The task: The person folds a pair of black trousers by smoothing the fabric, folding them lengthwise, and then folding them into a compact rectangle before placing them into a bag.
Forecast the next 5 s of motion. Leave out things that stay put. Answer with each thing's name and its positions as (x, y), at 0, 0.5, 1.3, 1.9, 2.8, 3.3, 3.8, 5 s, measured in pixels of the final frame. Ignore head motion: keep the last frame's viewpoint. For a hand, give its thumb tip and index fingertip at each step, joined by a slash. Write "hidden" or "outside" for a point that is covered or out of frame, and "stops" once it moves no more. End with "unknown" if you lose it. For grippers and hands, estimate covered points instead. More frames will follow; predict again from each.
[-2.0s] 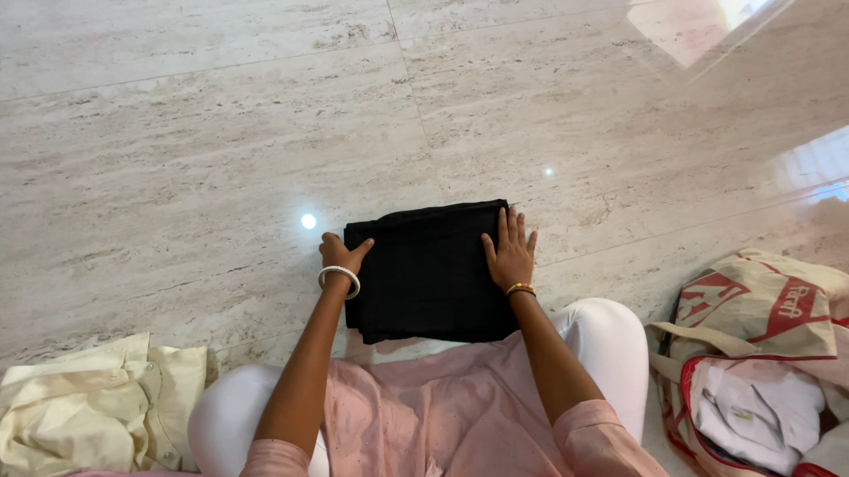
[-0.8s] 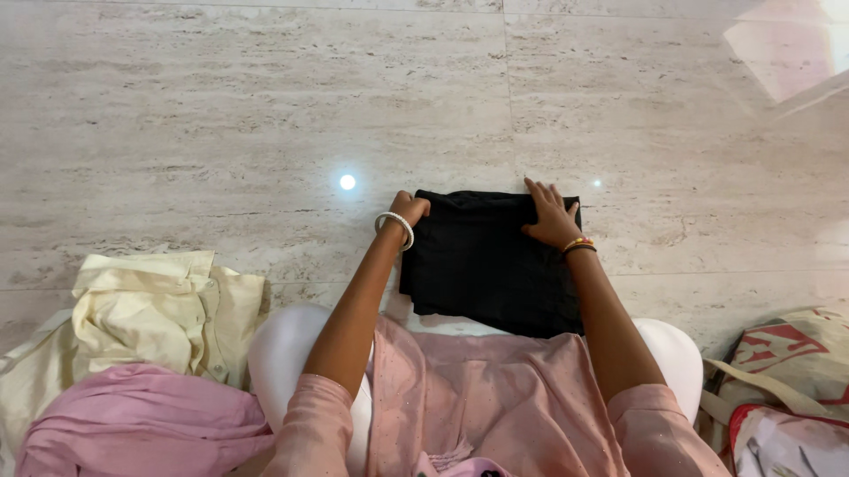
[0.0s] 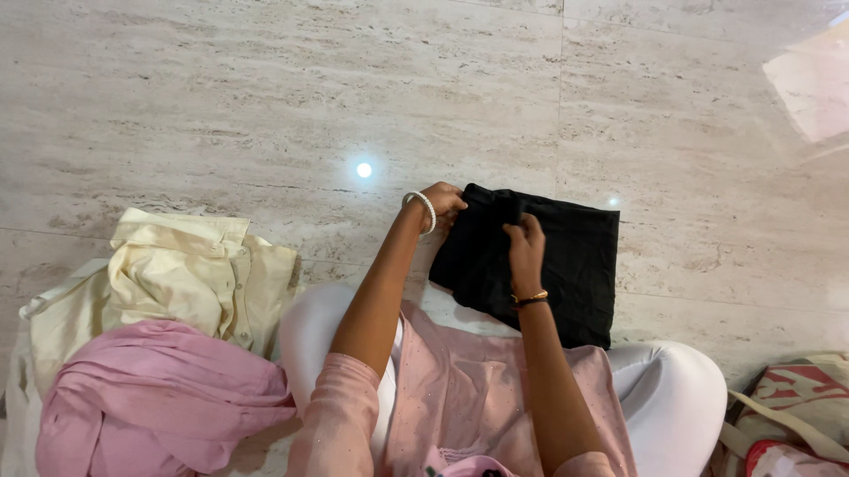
black trousers: (533, 262) (529, 260) (532, 254) (523, 258) (534, 255) (534, 255) (531, 256) (481, 241)
left hand: (468, 205)/(471, 204) (460, 202)/(463, 205) (473, 202)/(454, 187) (482, 237)/(444, 228) (481, 262)/(476, 221) (495, 261)/(473, 222) (463, 220)/(423, 215) (571, 208)/(526, 188)
right hand: (507, 223)/(507, 219) (461, 215)/(478, 195) (481, 269)/(492, 238) (579, 299)/(613, 292) (471, 269)/(480, 233) (571, 256)/(602, 241) (590, 254)/(621, 242) (570, 275)/(556, 254)

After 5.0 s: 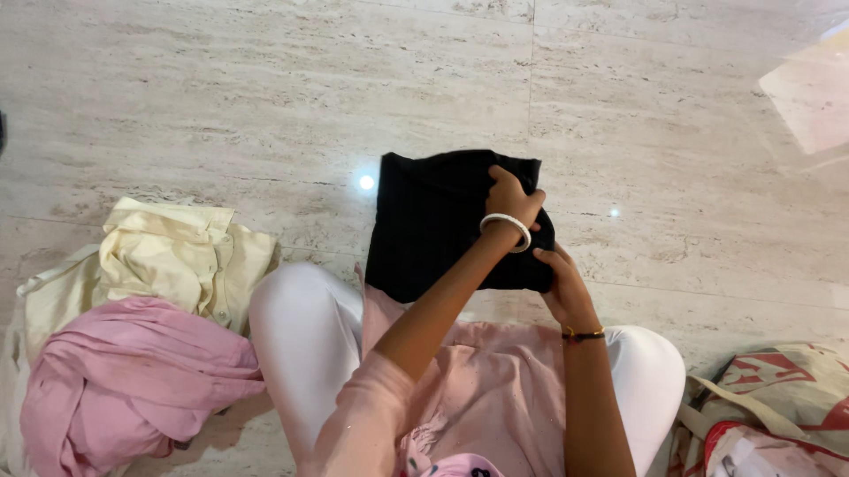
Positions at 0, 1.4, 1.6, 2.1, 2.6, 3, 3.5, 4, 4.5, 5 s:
black trousers: (454, 223) (478, 226) stops
left hand: (538, 187)/(497, 172) (483, 258)/(459, 216) (485, 257)/(461, 216) (486, 257)/(462, 217) (488, 257)/(464, 216) (492, 255)/(469, 222) (502, 249)/(487, 240) (493, 246)/(489, 243) (495, 251)/(489, 250) (494, 251)/(488, 251)
right hand: (538, 251)/(528, 234) (484, 265)/(495, 233) (559, 242)/(595, 231) (581, 248)/(622, 251) (574, 250)/(600, 243) (515, 253)/(513, 238) (516, 264)/(504, 242) (515, 252)/(507, 237) (511, 249)/(508, 240) (504, 251)/(508, 241)

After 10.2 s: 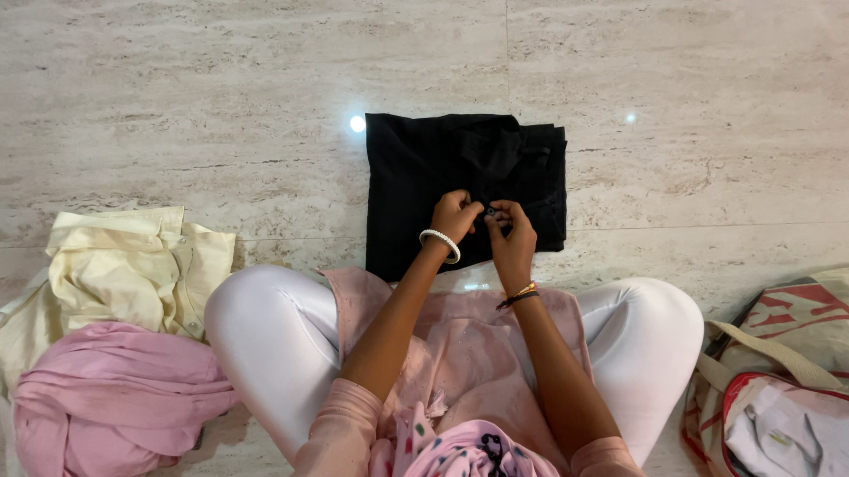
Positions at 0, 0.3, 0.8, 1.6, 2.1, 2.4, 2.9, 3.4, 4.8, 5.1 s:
black trousers: (464, 189) (466, 189) (465, 188) (464, 184) (463, 192) (463, 203) (471, 203) (472, 212) (520, 206) (529, 194)
left hand: (479, 204)/(473, 214) (479, 210)/(476, 215) (475, 188)/(473, 200) (490, 208)/(484, 207) (496, 216)/(469, 174) (432, 218)/(382, 190) (418, 222)/(370, 207) (427, 244)/(397, 226) (449, 265)/(435, 263) (428, 200)/(466, 165)
right hand: (488, 217)/(494, 206) (497, 213)/(504, 203) (507, 210)/(505, 198) (506, 208)/(503, 198) (519, 196)/(542, 169) (532, 211)/(556, 203) (547, 216)/(567, 210) (554, 218)/(574, 192) (458, 248)/(502, 191) (451, 265)/(481, 226)

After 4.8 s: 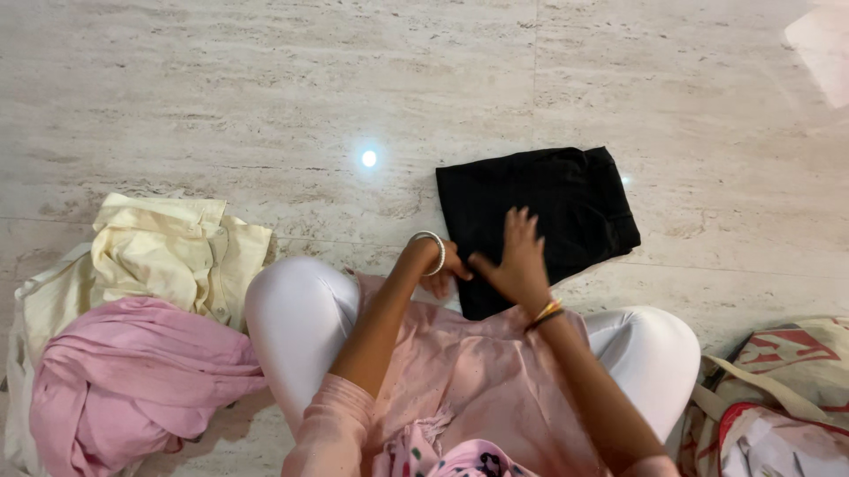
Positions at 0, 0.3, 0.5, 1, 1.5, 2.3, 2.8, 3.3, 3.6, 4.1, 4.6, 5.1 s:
black trousers: (533, 225) (540, 216) (534, 200) (516, 235) (518, 274) (512, 262) (509, 262) (517, 266) (513, 263) (479, 226) (478, 233) (498, 247)
left hand: (461, 277)/(447, 276) (444, 217)/(484, 187) (456, 216)/(476, 193) (467, 288)/(471, 278) (459, 226)/(457, 231) (464, 232)/(446, 224) (469, 229)/(443, 221) (464, 237)/(450, 236) (470, 231)/(446, 222) (425, 228)/(398, 234) (530, 296)/(540, 260) (462, 240)/(442, 212)
right hand: (472, 260)/(516, 211) (463, 278)/(494, 243) (478, 264)/(495, 232) (553, 289)/(544, 279) (569, 237)/(563, 238) (465, 254)/(477, 220) (575, 237)/(591, 222) (454, 295)/(464, 252) (564, 243)/(585, 220) (534, 291)/(535, 276) (596, 298)/(578, 284) (484, 247)/(499, 206)

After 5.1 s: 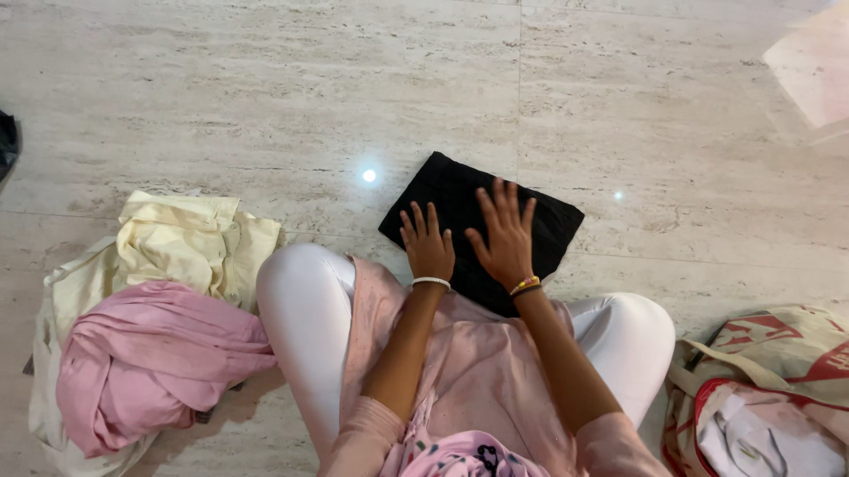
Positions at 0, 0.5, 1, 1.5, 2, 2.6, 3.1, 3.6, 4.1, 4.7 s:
black trousers: (483, 231) (514, 204) (521, 203) (504, 206) (509, 223) outside outside (829, 451) outside outside
left hand: (451, 227)/(433, 201) (433, 216)/(403, 199) (438, 215)/(408, 207) (449, 222)/(407, 211) (443, 229)/(414, 215) (422, 235)/(403, 227) (430, 224)/(409, 214) (471, 236)/(453, 216) (818, 414)/outside outside
right hand: (469, 230)/(483, 192) (494, 185)/(528, 169) (477, 185)/(500, 182) (550, 239)/(594, 251) (565, 259)/(563, 253) outside outside outside (778, 421)/outside outside

